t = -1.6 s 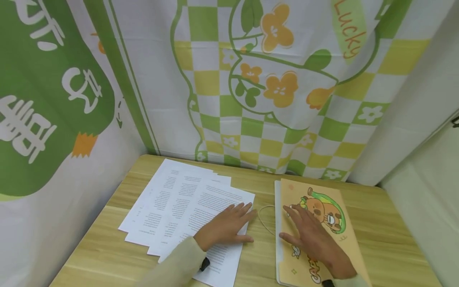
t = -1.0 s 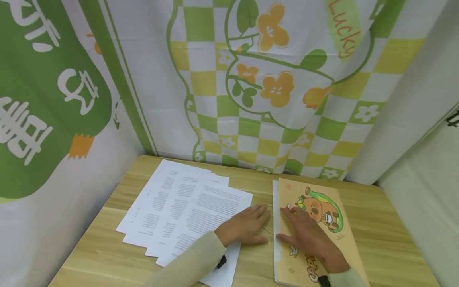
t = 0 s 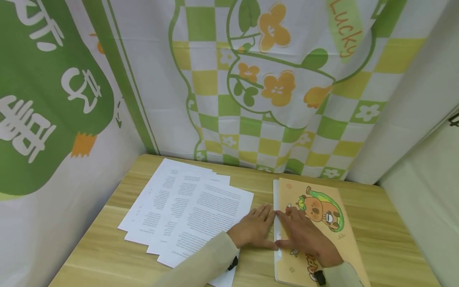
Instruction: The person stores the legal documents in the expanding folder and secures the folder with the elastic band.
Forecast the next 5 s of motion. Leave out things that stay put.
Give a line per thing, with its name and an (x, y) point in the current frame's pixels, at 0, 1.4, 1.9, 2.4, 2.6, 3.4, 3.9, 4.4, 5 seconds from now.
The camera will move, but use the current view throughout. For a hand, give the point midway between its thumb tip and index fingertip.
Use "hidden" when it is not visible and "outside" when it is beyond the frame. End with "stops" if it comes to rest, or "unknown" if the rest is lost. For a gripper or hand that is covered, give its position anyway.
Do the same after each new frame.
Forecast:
right hand: (277, 225) (286, 221) (294, 215) (310, 204) (317, 210) (326, 207) (324, 208) stops

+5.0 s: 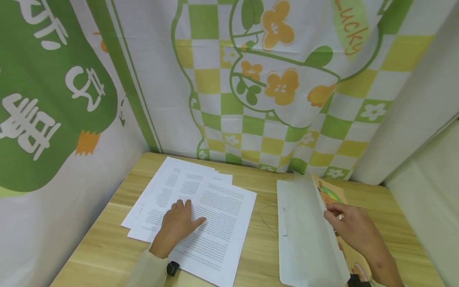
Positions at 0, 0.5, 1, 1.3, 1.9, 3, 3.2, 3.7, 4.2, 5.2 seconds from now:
printed white document sheet: (213, 228) (213, 228) (213, 228) (213, 228) (213, 228) (213, 228) (213, 228) (219, 224) (236, 222) (252, 222)
left hand: (201, 211) (198, 213) (198, 214) (198, 214) (198, 212) (194, 210) (196, 211) (200, 212) (216, 212) (232, 210)
right hand: (325, 208) (326, 208) (325, 208) (324, 207) (325, 207) (328, 207) (328, 207) (328, 207) (328, 206) (333, 204)

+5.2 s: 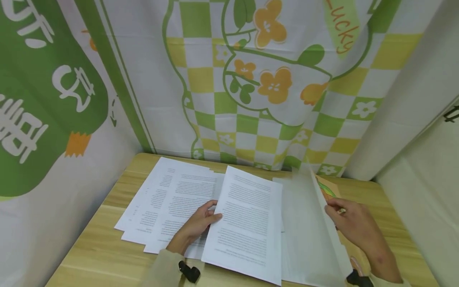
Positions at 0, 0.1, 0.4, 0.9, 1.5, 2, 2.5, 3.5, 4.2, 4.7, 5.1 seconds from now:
printed white document sheet: (247, 221) (246, 219) (248, 219) (246, 215) (240, 214) (239, 210) (236, 213) (241, 211) (251, 217) (256, 216) (260, 216)
left hand: (227, 209) (227, 209) (228, 208) (227, 202) (222, 196) (222, 191) (220, 193) (224, 190) (233, 199) (237, 199) (238, 200)

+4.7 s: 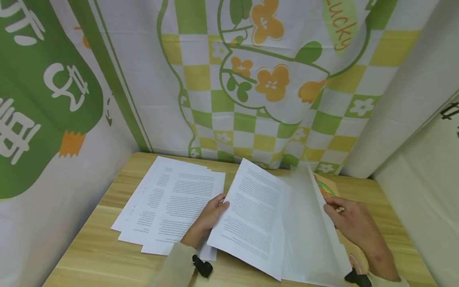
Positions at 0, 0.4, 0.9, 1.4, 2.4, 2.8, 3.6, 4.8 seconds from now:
printed white document sheet: (254, 214) (258, 215) (264, 214) (265, 218) (269, 218) (270, 213) (283, 217) (287, 221)
left hand: (234, 198) (236, 199) (241, 201) (241, 205) (248, 203) (247, 198) (262, 207) (259, 212)

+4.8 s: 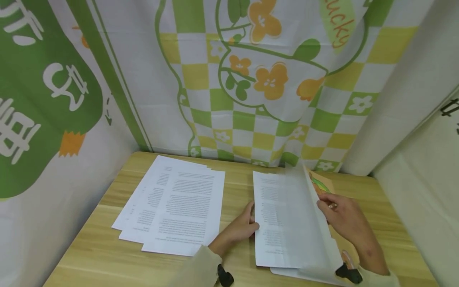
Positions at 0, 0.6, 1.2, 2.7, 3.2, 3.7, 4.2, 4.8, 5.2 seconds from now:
printed white document sheet: (286, 219) (288, 220) (296, 221) (302, 222) stops
left hand: (259, 211) (262, 211) (271, 212) (280, 216) (275, 215) (250, 212) (212, 204) (180, 204) (174, 211)

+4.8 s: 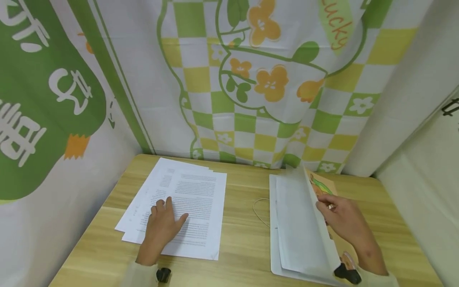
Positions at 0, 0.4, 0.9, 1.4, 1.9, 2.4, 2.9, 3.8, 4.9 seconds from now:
printed white document sheet: (188, 209) (188, 209) (188, 209) (188, 209) (188, 207) (189, 207) (189, 207) (192, 210) (217, 215)
left hand: (182, 206) (176, 213) (179, 217) (180, 216) (180, 218) (180, 215) (177, 208) (171, 203) (198, 206)

